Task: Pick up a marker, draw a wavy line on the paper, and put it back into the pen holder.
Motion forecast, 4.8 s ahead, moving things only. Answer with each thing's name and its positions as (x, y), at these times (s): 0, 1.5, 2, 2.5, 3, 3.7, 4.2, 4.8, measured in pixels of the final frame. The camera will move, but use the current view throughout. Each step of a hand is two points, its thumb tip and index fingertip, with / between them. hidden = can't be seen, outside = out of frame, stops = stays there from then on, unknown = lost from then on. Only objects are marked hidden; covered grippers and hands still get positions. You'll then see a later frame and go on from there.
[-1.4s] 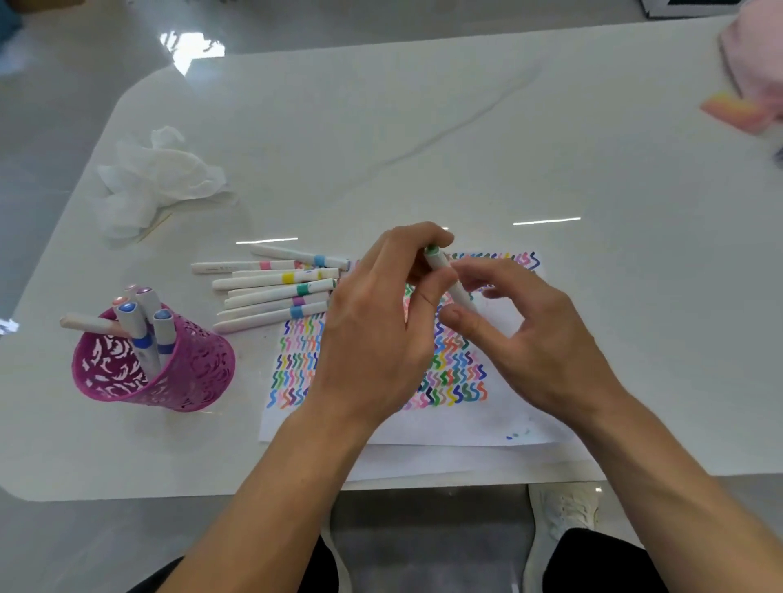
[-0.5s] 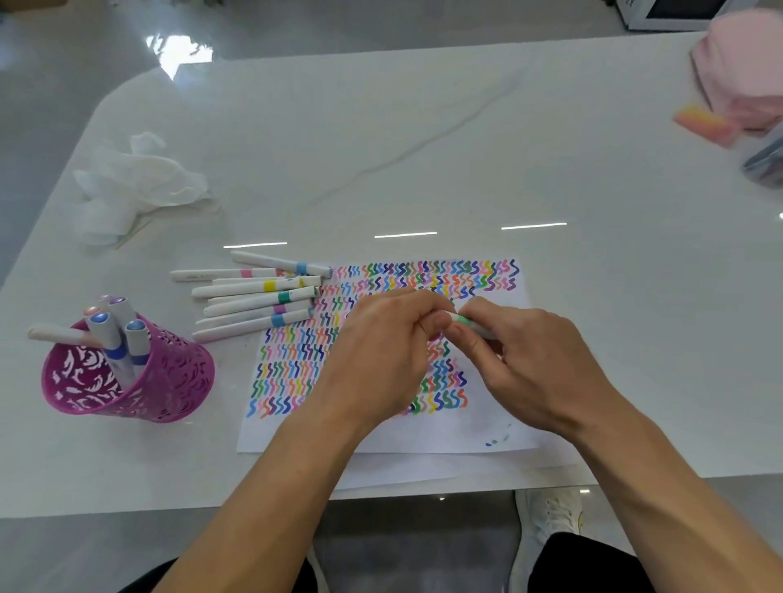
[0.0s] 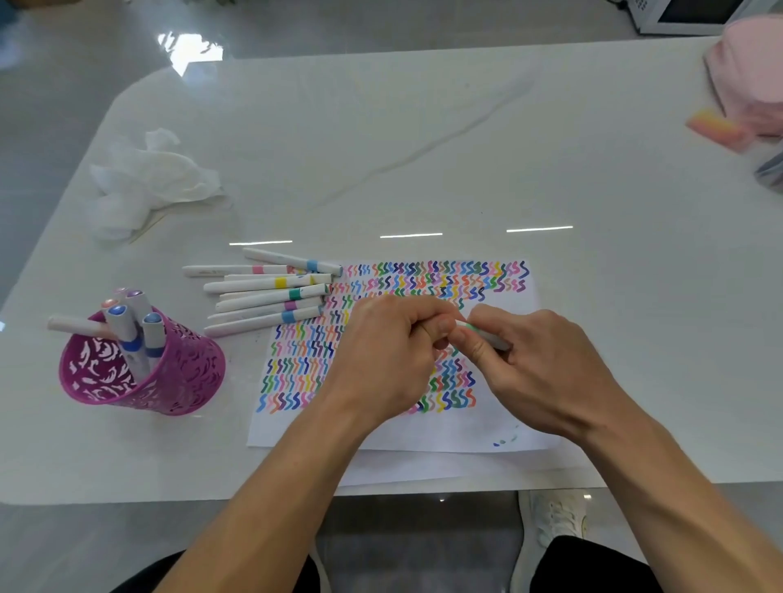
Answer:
white marker with light green band: (482, 334) (543, 315) (537, 316) (542, 315) (534, 309) (514, 288) (487, 292) (454, 300)
left hand: (443, 313)/(460, 314) (424, 320)/(434, 307) (423, 317)/(434, 304) (421, 319)/(429, 302) (419, 325)/(425, 303) (411, 317)/(410, 295) (405, 325)/(415, 313) (387, 325)/(403, 314)
right hand: (448, 325)/(465, 361) (513, 292)/(521, 302) (506, 292)/(512, 304) (511, 298)/(517, 309) (508, 288)/(513, 293) (481, 297)/(477, 291) (458, 293)/(451, 297) (427, 296)/(425, 307)

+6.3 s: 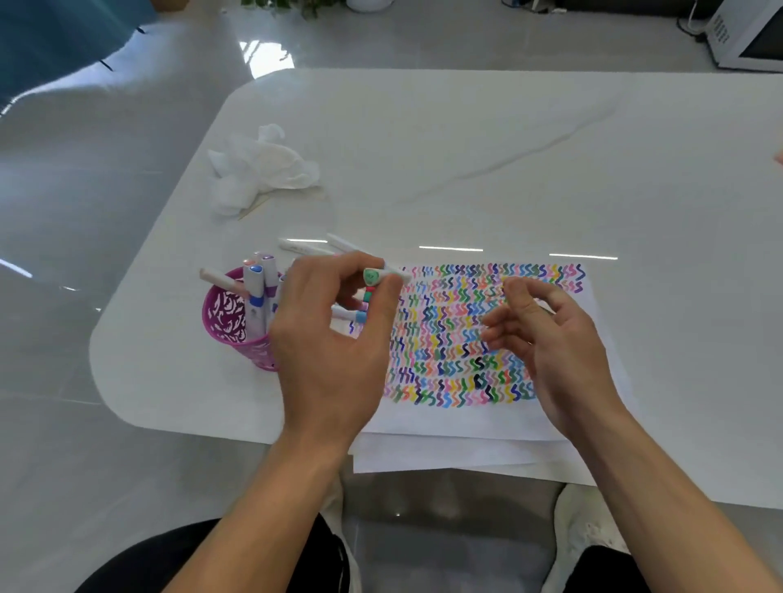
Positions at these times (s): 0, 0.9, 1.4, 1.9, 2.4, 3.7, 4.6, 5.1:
white marker with light green band: (387, 275) hidden hidden (277, 304) stops
white marker with light blue band: (346, 314) (346, 314) (346, 314) (346, 314) (312, 304) (519, 335) (599, 347) (578, 310)
left hand: (390, 271)/(380, 262) (282, 284)/(289, 250) (311, 291)/(297, 239) (392, 328)/(402, 296) (378, 318)/(383, 307) (498, 327)/(497, 320) (521, 327)/(527, 327) (514, 331)/(514, 320)
right hand: (518, 280)/(502, 283) (486, 291)/(480, 289) (484, 292)/(477, 288) (517, 308)/(520, 309) (555, 323)/(559, 313) (511, 338)/(511, 327) (570, 325)/(608, 370) (615, 309)/(596, 282)

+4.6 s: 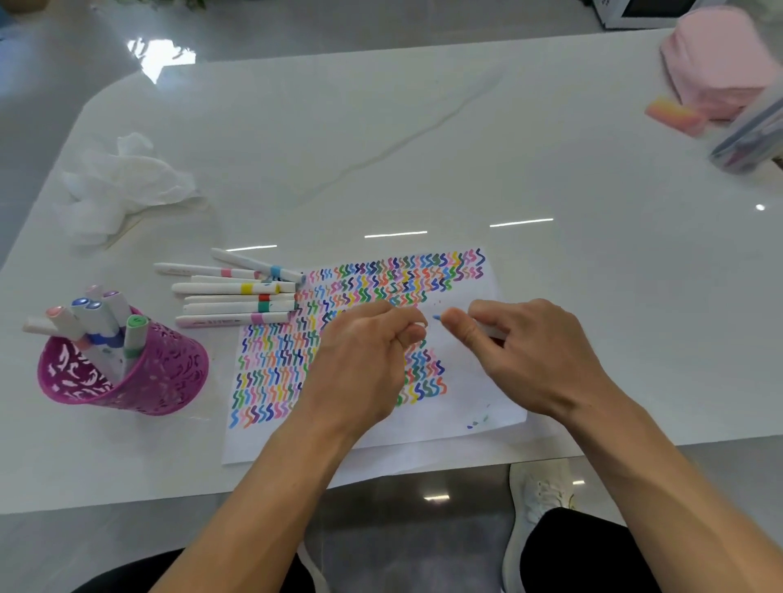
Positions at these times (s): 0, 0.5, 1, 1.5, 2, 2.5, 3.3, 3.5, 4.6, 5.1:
white marker with light blue band: (487, 328) (472, 288) (520, 259) (503, 289) (500, 289) (501, 293) (495, 274) (473, 282) (418, 296) (255, 284)
left hand: (414, 320)/(422, 318) (413, 323)/(412, 312) (423, 328)/(423, 319) (420, 334)/(419, 328) (421, 335)/(421, 328) (419, 333)/(419, 326) (380, 304)/(400, 291) (366, 305)/(388, 295) (351, 298)/(368, 290) (241, 270)/(226, 262)
right hand: (453, 311)/(501, 348) (505, 285)/(481, 261) (495, 262)/(501, 270) (472, 283)/(491, 292) (473, 277)/(487, 292) (471, 282)/(489, 296) (462, 267)/(456, 270) (439, 272)/(443, 280) (397, 290)/(392, 295) (419, 273)/(426, 296)

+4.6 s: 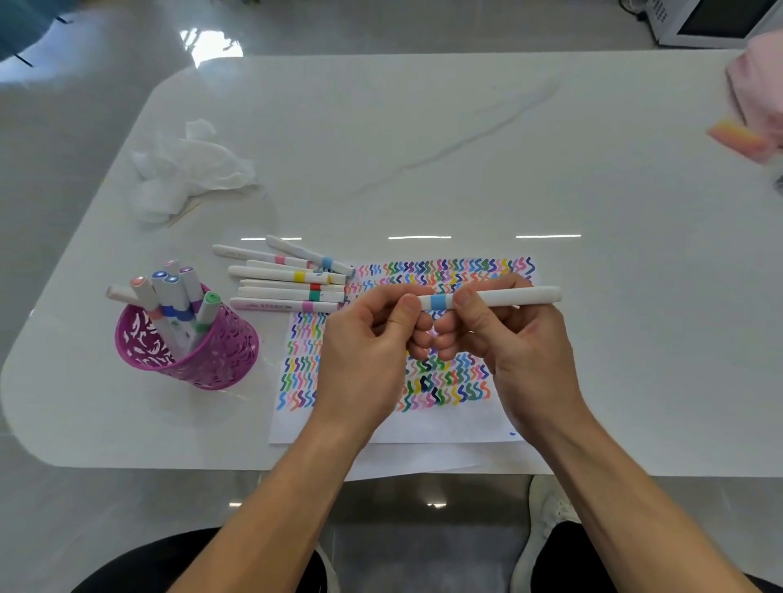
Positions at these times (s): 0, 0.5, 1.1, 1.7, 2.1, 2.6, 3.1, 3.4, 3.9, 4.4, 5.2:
white marker with light blue band: (487, 298) (337, 270) (221, 251) (212, 273) (207, 284) (202, 298) stops
white marker with lilac band: (283, 306) (283, 306) (283, 306) (283, 306) (283, 306) (283, 306) (255, 311) (362, 310) (429, 318) (490, 316) (507, 345)
left hand: (411, 295)/(430, 289) (320, 258)/(306, 249) (209, 257)/(205, 210) (204, 294)/(206, 270) (254, 279)/(255, 243) (321, 321)/(328, 296) (320, 314)/(323, 303) (368, 297)/(360, 295) (434, 292)/(439, 279) (455, 302)/(459, 294) (466, 328)/(475, 319)
right hand: (464, 291)/(455, 296) (478, 277)/(481, 300) (473, 289)/(476, 304) (466, 288)/(466, 299) (472, 290)/(469, 299) (483, 291)/(481, 300) (488, 291)/(485, 298) (486, 292)/(485, 300) (435, 312)/(435, 293) (465, 311)/(462, 311) (483, 335)/(505, 357)

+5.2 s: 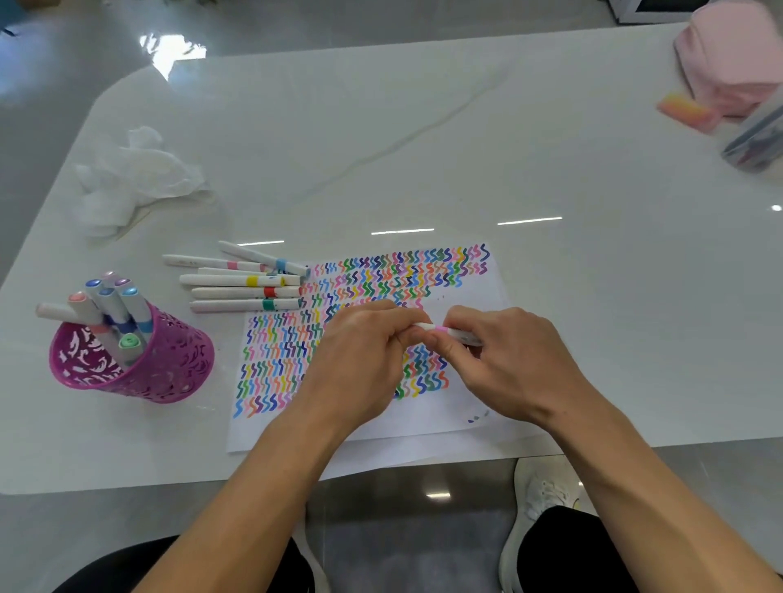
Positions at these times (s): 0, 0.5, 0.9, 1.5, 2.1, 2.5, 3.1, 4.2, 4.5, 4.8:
white marker with lilac band: (449, 334) (457, 315) (487, 260) (528, 274) (513, 284) (515, 286) (536, 283) (460, 285) (454, 286) (453, 293)
left hand: (416, 320)/(427, 310) (399, 301)/(403, 292) (393, 295)/(394, 289) (413, 308)/(413, 300) (412, 311)/(413, 302) (411, 310)/(412, 301) (411, 312)/(412, 303) (398, 304)/(411, 290) (385, 306)/(403, 296) (389, 309)/(400, 296)
right hand: (428, 326)/(458, 346) (443, 302)/(443, 296) (503, 266)/(482, 250) (504, 264)/(495, 268) (487, 277)/(485, 279) (484, 278)/(485, 282) (504, 270)/(505, 270) (447, 277)/(432, 282) (440, 279)/(436, 285) (436, 287)/(432, 293)

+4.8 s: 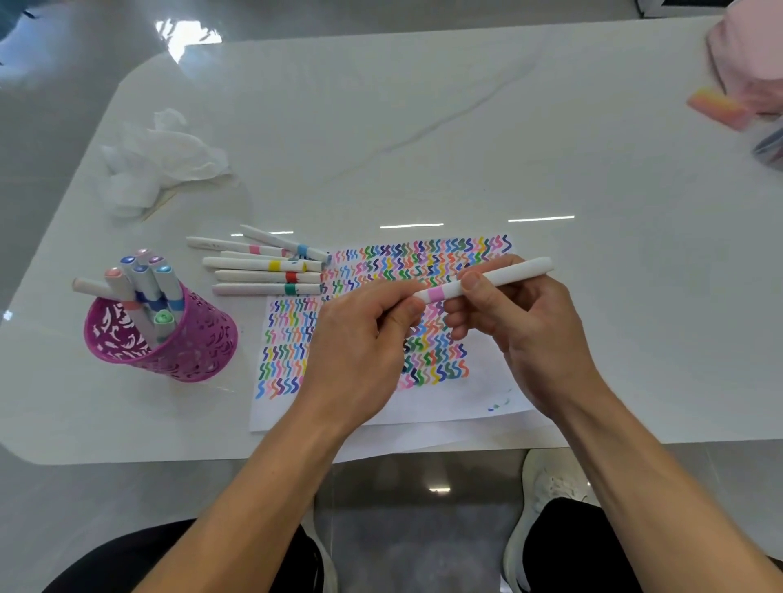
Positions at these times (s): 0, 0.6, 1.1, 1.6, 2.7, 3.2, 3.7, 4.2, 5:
white marker with lilac band: (485, 281) (348, 254) (193, 244) (138, 264) (171, 306) stops
white marker with teal band: (267, 290) (267, 290) (267, 290) (267, 290) (267, 290) (244, 292) (256, 295) (402, 277) (450, 316)
left hand: (417, 296)/(427, 283) (353, 252)/(346, 246) (177, 245)/(173, 211) (126, 269)/(133, 233) (307, 301)/(313, 275) (309, 312)/(310, 271) (325, 297)/(333, 284) (386, 271)/(401, 239) (413, 311)/(422, 300)
right hand: (465, 275)/(462, 280) (489, 258)/(491, 254) (472, 264)/(476, 251) (468, 264)/(471, 251) (477, 261)/(478, 248) (476, 262)/(477, 249) (474, 264)/(474, 254) (409, 290)/(402, 272) (426, 315)/(455, 329)

